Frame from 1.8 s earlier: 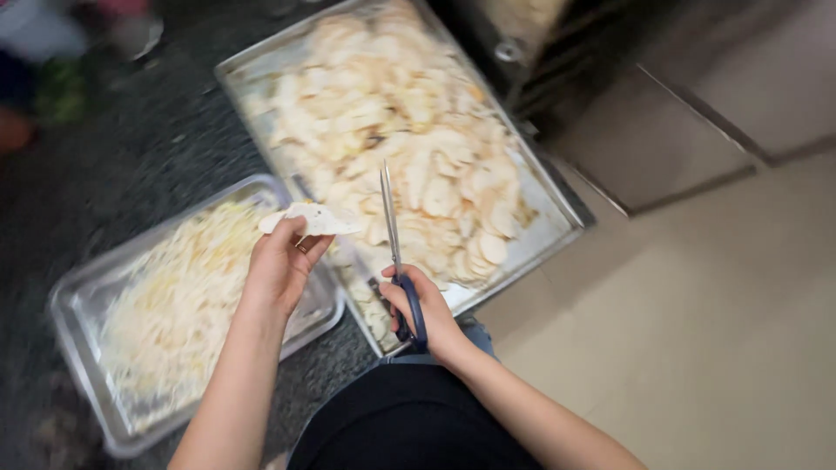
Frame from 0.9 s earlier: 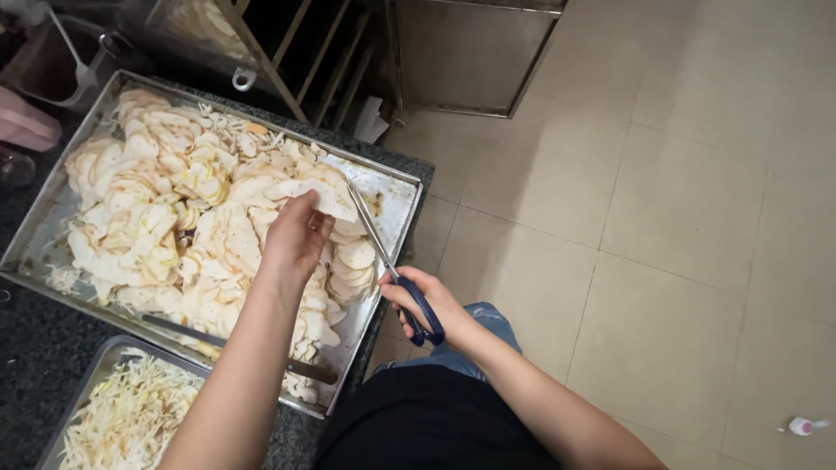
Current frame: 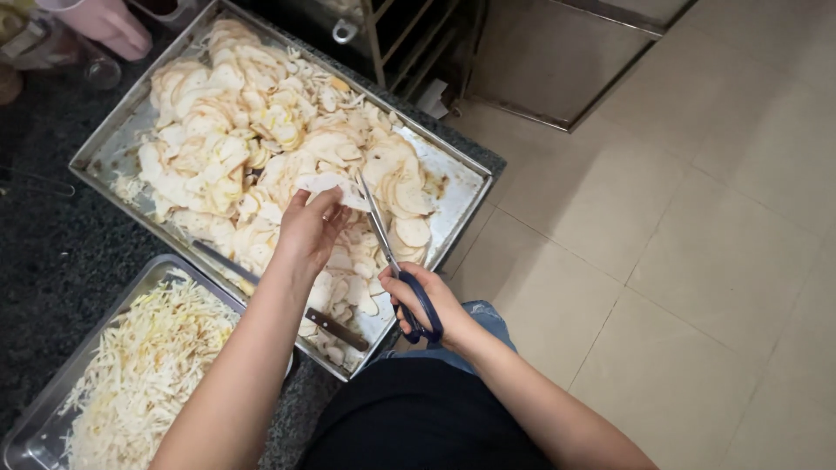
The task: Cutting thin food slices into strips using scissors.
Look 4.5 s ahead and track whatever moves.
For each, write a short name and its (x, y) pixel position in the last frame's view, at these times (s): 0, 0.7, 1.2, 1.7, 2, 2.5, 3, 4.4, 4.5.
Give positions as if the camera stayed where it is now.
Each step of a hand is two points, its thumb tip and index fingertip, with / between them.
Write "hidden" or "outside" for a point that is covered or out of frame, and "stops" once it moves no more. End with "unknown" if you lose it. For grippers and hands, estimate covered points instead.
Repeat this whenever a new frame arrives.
scissors with navy blue handles: (395, 266) (395, 264) (414, 251) (414, 253) (415, 253) (416, 255) (415, 254) (308, 324) (295, 338)
thin pale food slice: (332, 188) (328, 191) (327, 191) (354, 187) (356, 187) (331, 205) (214, 289) (200, 350) (191, 358)
left hand: (340, 189)/(316, 183) (332, 195)/(309, 184) (351, 214)/(333, 196) (363, 203)/(346, 184) (365, 200)/(347, 186) (350, 222)/(329, 196) (206, 322)/(208, 290) (201, 356)/(195, 338) (199, 365)/(181, 355)
right hand: (385, 279)/(385, 279) (386, 271)/(389, 277) (401, 259)/(402, 261) (402, 262)/(401, 263) (403, 261)/(402, 264) (402, 263)/(403, 265) (406, 263)/(399, 265) (321, 363)/(316, 316) (303, 377)/(299, 343)

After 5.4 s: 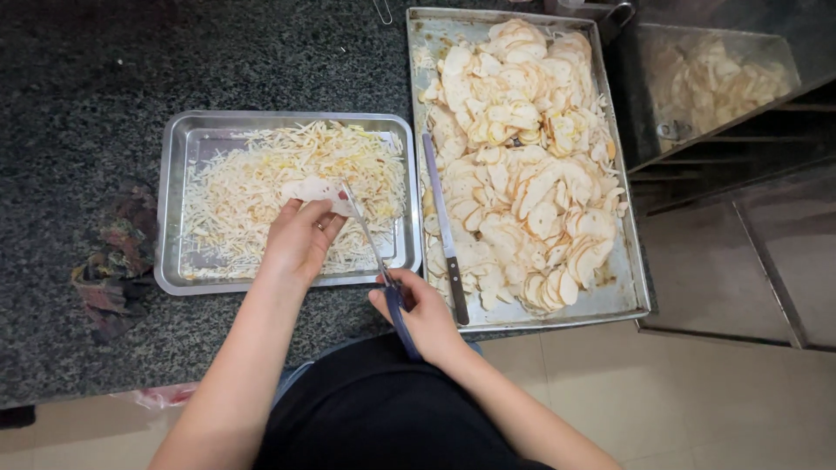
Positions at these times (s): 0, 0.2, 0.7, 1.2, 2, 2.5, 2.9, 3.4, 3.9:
thin pale food slice: (317, 193) (318, 194) (314, 198) (309, 198) (302, 199) (301, 199) (302, 197) stops
left hand: (330, 199)/(309, 189) (330, 200)/(307, 191) (320, 202)/(306, 199) (317, 201)/(301, 202) (317, 199)/(301, 202) (313, 197)/(296, 202) (321, 198)/(304, 202) (317, 192)/(306, 202) (318, 187)/(313, 198)

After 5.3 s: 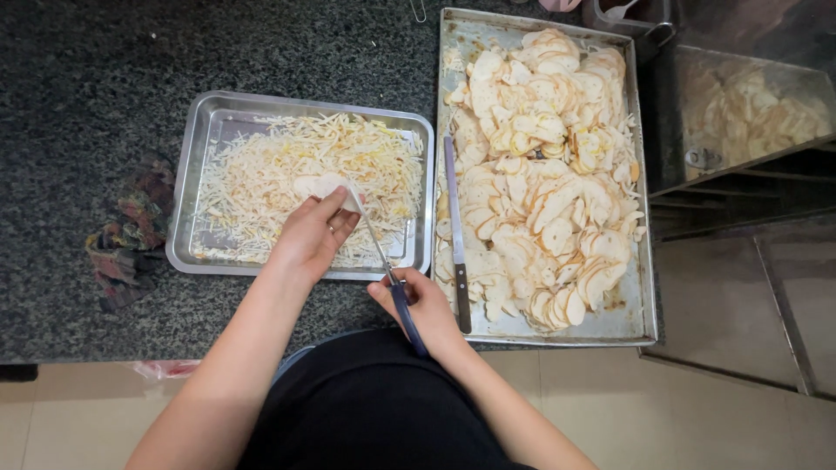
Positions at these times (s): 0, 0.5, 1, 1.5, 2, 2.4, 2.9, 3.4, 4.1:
thin pale food slice: (325, 187) (325, 186) (323, 186) (324, 188) (322, 184) (322, 185) (318, 179) (313, 174) (309, 206)
left hand: (343, 185)/(332, 196) (343, 181)/(332, 194) (341, 182)/(330, 197) (344, 185)/(330, 198) (345, 183)/(328, 197) (343, 181)/(323, 196) (339, 176)/(322, 190) (335, 172)/(314, 185) (310, 197)/(312, 209)
right hand: (371, 287)/(381, 286) (370, 288)/(380, 283) (370, 289)/(382, 286) (372, 290)/(381, 288) (370, 287)/(381, 286) (371, 289)/(382, 288) (369, 278)/(381, 277) (368, 277)/(382, 276) (388, 285)/(394, 280)

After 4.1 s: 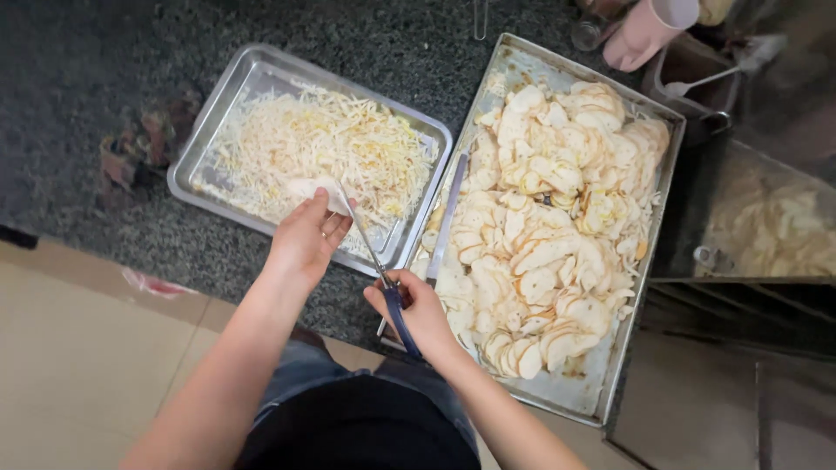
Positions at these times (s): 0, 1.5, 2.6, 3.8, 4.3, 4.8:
scissors with navy blue handles: (381, 274) (326, 210) stops
thin pale food slice: (317, 191) (288, 114) (305, 130) (289, 109) (292, 115) (287, 118)
left hand: (320, 183)/(320, 193) (297, 112)/(304, 125) (315, 129)/(319, 142) (298, 108)/(307, 123) (301, 113)/(311, 126) (298, 117)/(305, 129)
right hand: (365, 291)/(374, 288) (299, 221)/(321, 224) (303, 212)/(322, 221) (303, 219)/(329, 220) (296, 217)/(323, 220) (296, 218)/(320, 222)

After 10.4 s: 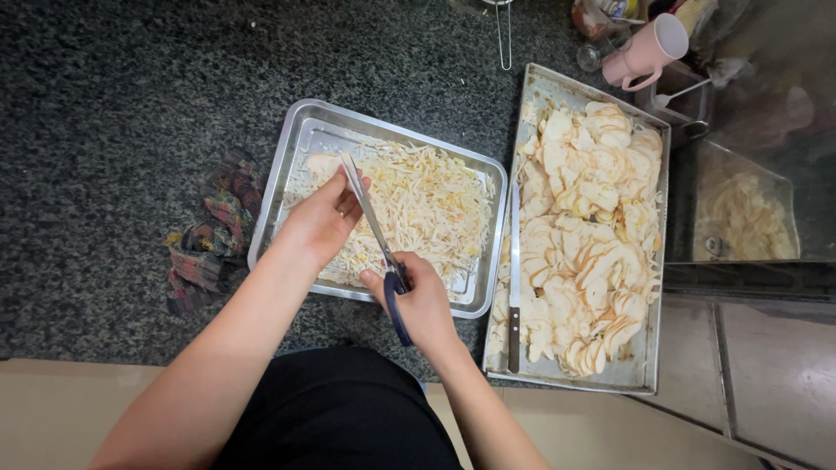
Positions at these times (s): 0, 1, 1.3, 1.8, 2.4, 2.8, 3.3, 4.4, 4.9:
thin pale food slice: (325, 164) (325, 164) (333, 166) (337, 171) (325, 164) (328, 166) (343, 175) (330, 166) (327, 163)
left hand: (340, 165)/(352, 170) (342, 164)/(354, 169) (347, 168)/(359, 172) (349, 169)/(363, 178) (342, 166)/(354, 170) (344, 165)/(359, 173) (360, 175)/(373, 181) (336, 165)/(350, 174) (335, 166)/(349, 171)

